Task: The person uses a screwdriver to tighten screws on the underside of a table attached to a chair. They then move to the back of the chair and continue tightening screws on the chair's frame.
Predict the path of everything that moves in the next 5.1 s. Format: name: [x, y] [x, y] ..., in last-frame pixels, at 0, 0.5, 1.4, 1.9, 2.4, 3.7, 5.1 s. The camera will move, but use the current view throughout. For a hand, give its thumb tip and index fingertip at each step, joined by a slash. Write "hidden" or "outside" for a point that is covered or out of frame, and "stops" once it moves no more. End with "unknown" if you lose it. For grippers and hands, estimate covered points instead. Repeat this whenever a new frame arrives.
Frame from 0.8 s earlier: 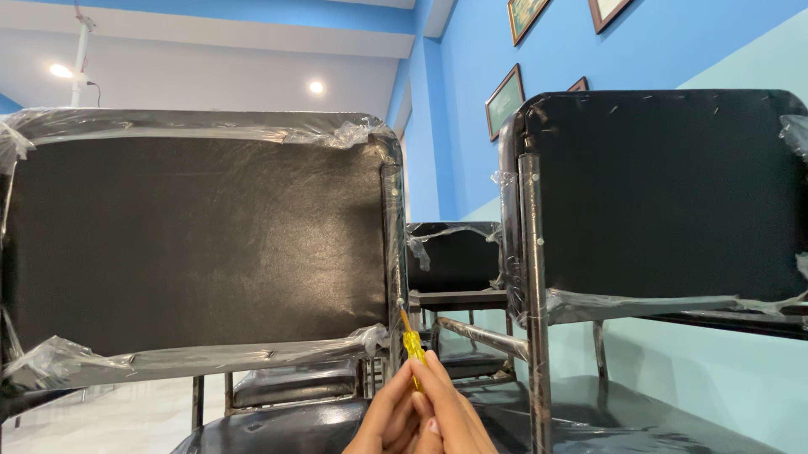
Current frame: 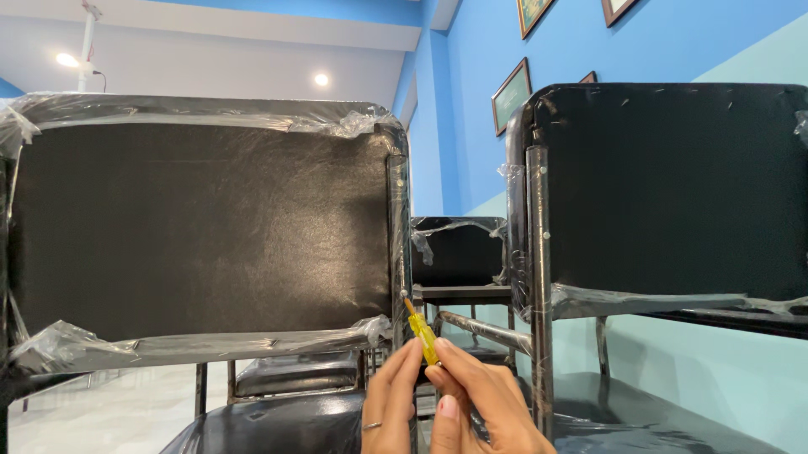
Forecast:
yellow-handled screwdriver: [422, 332] [418, 328] [417, 336] [424, 334] [425, 333] [438, 330] [433, 344]
left hand: [443, 396]/[410, 338] [438, 397]/[410, 337] [437, 395]/[411, 339] [453, 397]/[417, 338] [453, 392]/[426, 336] [469, 396]/[443, 341] [442, 393]/[428, 352]
right hand: [455, 383]/[449, 344] [455, 383]/[439, 338] [426, 382]/[415, 349] [435, 369]/[445, 331] [452, 375]/[443, 335] [450, 360]/[462, 335] [430, 373]/[447, 356]

